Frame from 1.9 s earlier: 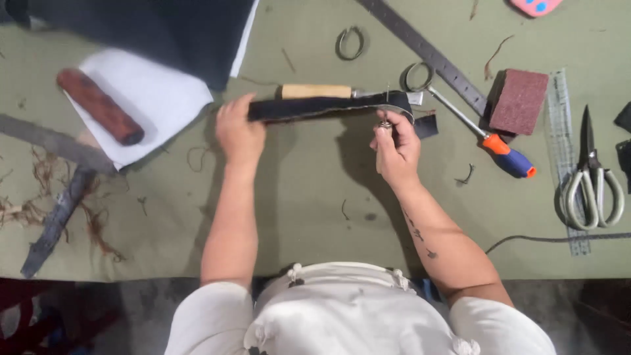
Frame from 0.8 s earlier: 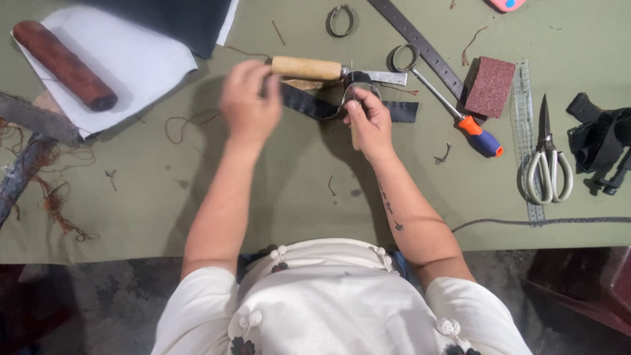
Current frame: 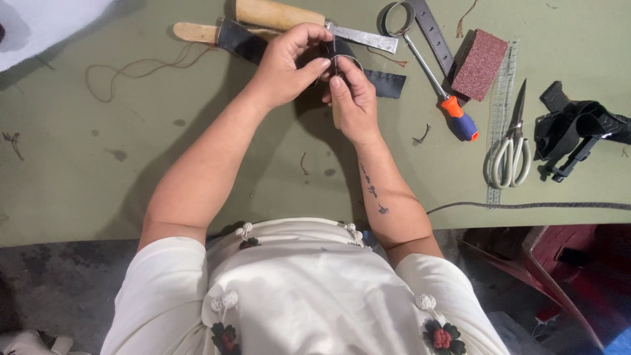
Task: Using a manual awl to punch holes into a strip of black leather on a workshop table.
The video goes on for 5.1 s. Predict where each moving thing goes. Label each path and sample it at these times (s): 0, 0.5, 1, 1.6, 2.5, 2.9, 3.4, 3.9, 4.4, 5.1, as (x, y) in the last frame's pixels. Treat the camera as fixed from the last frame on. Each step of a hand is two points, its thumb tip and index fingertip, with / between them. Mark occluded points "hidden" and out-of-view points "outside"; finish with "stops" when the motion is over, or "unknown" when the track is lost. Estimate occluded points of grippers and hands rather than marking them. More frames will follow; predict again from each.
black leather strip: (325, 54) (320, 57) (320, 61) (313, 77) (325, 59) (324, 54) (327, 58) (326, 50) (320, 47) (320, 45)
wooden-handled awl: (336, 84) (335, 87) (332, 87) (318, 101) (338, 94) (337, 91) (334, 89) (332, 93) (327, 89) (330, 101)
left hand: (325, 61)/(331, 41) (322, 54)/(328, 48) (300, 47)/(308, 51) (296, 30)/(286, 44) (317, 70)/(325, 47) (323, 62)/(328, 44) (327, 60)/(328, 50) (318, 46)/(318, 50) (309, 42)/(310, 46) (308, 45)/(306, 54)
right hand: (336, 82)/(338, 58) (331, 84)/(333, 58) (326, 88)/(324, 66) (311, 102)/(304, 85) (333, 85)/(332, 70) (331, 80)/(331, 67) (332, 81)/(333, 66) (323, 84)/(325, 58) (321, 87)/(321, 55) (318, 93)/(319, 57)

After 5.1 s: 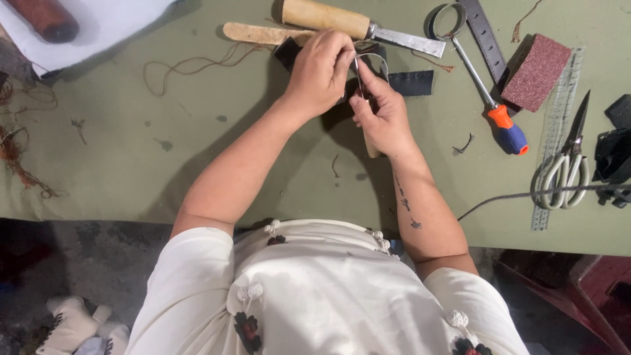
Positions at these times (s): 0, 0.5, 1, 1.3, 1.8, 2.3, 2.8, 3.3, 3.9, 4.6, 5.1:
black leather strip: (360, 51) (351, 48) (356, 50) (357, 50) (357, 50) (371, 47) (377, 68) (374, 64) (371, 62) (372, 67) (371, 57)
wooden-handled awl: (365, 106) (361, 110) (365, 104) (363, 102) (362, 104) (366, 105) (373, 96) stops
left hand: (347, 51)/(344, 59) (338, 39)/(338, 48) (344, 54)/(352, 47) (342, 51)/(352, 48) (343, 54)/(353, 51) (347, 58)/(361, 62) (364, 77)/(373, 74) (356, 69)/(356, 68) (355, 67)/(359, 66) (362, 65)/(362, 63) (360, 58)/(355, 65)
right hand: (354, 98)/(357, 63) (350, 107)/(349, 73) (355, 93)/(357, 68) (352, 97)/(354, 71) (352, 98)/(352, 72) (356, 94)/(358, 75) (365, 91)/(367, 82) (366, 89)/(365, 75) (370, 90)/(367, 72) (368, 88)/(364, 89) (361, 91)/(362, 68)

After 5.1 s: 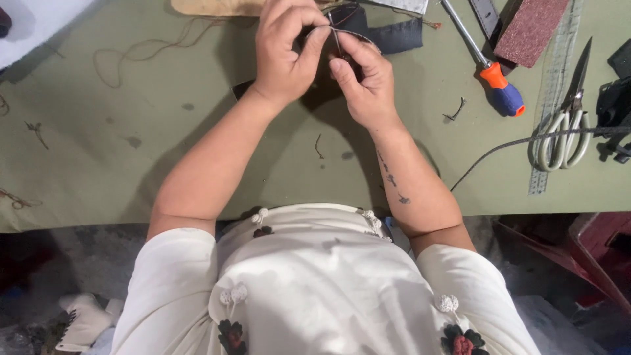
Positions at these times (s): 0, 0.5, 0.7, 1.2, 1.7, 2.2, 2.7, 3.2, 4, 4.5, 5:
black leather strip: (340, 22) (339, 27) (339, 28) (337, 21) (317, 28) (318, 14) (318, 9) (342, 26) (336, 12) (254, 15) outside
wooden-handled awl: (345, 67) (346, 65) (347, 66) (345, 64) (338, 75) (338, 69) (369, 72) (375, 77) (452, 68) (506, 56) (494, 61)
long brown thread: (140, 51) (137, 52) (138, 53) (141, 53) (139, 55) (140, 51) (141, 53) (146, 50) (368, 14) (366, 2) (238, 22)
left hand: (326, 24)/(322, 33) (323, 27)/(319, 28) (322, 29)/(322, 30) (314, 19)/(312, 29) (308, 16)/(294, 29) (299, 3)/(300, 15) (306, 10)/(305, 16) (331, 31)/(328, 36) (319, 20)/(315, 23) (257, 1)/outside unknown
right hand: (334, 63)/(334, 36) (333, 70)/(340, 42) (333, 72)/(339, 44) (329, 63)/(335, 34) (328, 67)/(326, 36) (330, 74)/(327, 44) (352, 51)/(349, 46) (366, 56)/(365, 62) (493, 26)/outside (560, 27)/outside (510, 15)/(516, 2)

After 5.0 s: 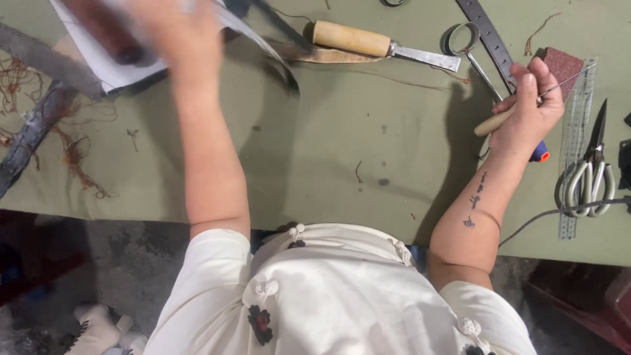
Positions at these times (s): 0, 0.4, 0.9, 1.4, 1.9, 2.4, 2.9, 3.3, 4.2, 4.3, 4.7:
black leather strip: (204, 36) (94, 13) (277, 15) (396, 109) (432, 95) (352, 68) (347, 71) (353, 73) (371, 66) stops
wooden-handled awl: (518, 110) (512, 112) (413, 113) (422, 127) (483, 121) (460, 111) (393, 93) (386, 101) (377, 107) (376, 109) (371, 107)
long brown thread: (335, 59) (327, 15) (327, 15) (327, 15) (327, 15) (327, 15) (327, 15) (327, 15) (300, 55) stops
flat wooden stick: (320, 56) (320, 56) (320, 56) (320, 56) (320, 56) (320, 56) (342, 51) (335, 54) (282, 62) stops
wooden-handled chisel: (386, 47) (386, 47) (386, 47) (386, 47) (386, 47) (386, 47) (387, 33) (446, 56) stops
right hand: (530, 75)/(534, 65) (531, 77)/(528, 78) (396, 102)/(396, 95) (437, 95)/(426, 75) (513, 93)/(537, 76) (465, 85)/(505, 60) (396, 103)/(401, 80) (391, 107)/(389, 83) (377, 113)/(376, 89) (371, 118)/(374, 91) (370, 116)/(375, 89)

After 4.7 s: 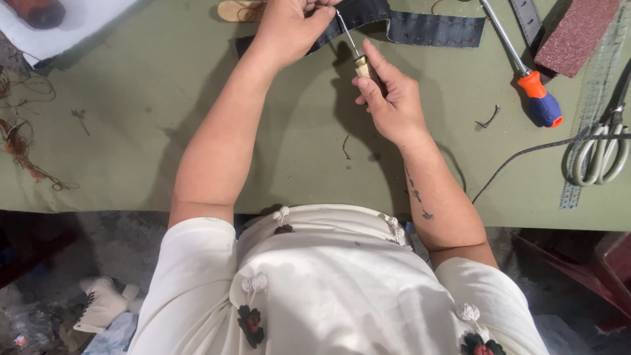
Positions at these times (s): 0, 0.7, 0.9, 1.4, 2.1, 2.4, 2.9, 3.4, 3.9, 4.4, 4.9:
black leather strip: (360, 14) (360, 11) (360, 10) (359, 26) (356, 22) (356, 22) (358, 23) (359, 19) (357, 20) (363, 22) (370, 29)
long brown thread: (248, 10) (251, 9) (252, 8) (260, 10) (252, 17) (248, 13) (266, 8) (268, 9) (259, 9) (275, 10) outside
left hand: (330, 8)/(330, 11) (332, 10)/(345, 14) (332, 10)/(346, 11) (333, 10)/(336, 21) (329, 3)/(315, 10) (316, 16)/(303, 22) (335, 7)/(329, 23) (320, 14)/(339, 10) (330, 5)/(340, 6) (337, 6)/(339, 13) (346, 19)/(346, 29)

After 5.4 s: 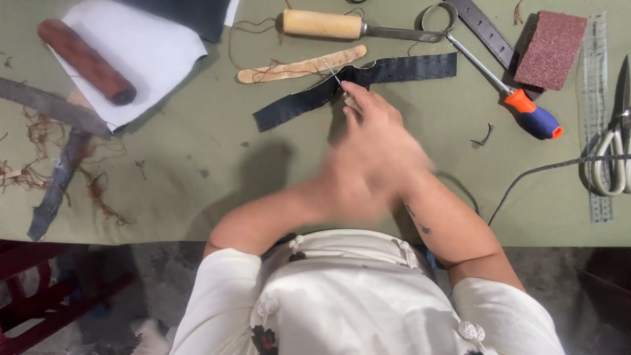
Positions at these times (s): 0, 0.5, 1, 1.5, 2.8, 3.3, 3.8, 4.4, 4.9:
black leather strip: (350, 79) (347, 76) (353, 77) (355, 72) (359, 75) (365, 74) (364, 75) (362, 69) (342, 80)
wooden-handled awl: (349, 99) (350, 94) (352, 99) (360, 95) (366, 89) (372, 88) (368, 93) (359, 99) (350, 109)
long brown thread: (251, 44) (251, 44) (251, 44) (251, 44) (230, 57) (221, 82) (215, 99) (202, 100) (196, 105)
left hand: (367, 104)/(368, 88) (417, 152)/(430, 141) (463, 229)/(483, 232) (317, 65)/(318, 54) (230, 67)/(231, 67) unknown
right hand: (348, 110)/(346, 88) (348, 108)/(344, 84) (347, 109)/(344, 84) (357, 100)/(359, 84) (363, 94)/(364, 75) (369, 93)/(372, 75) (366, 96)/(367, 76) (355, 103)/(355, 81) (346, 112)/(345, 97)

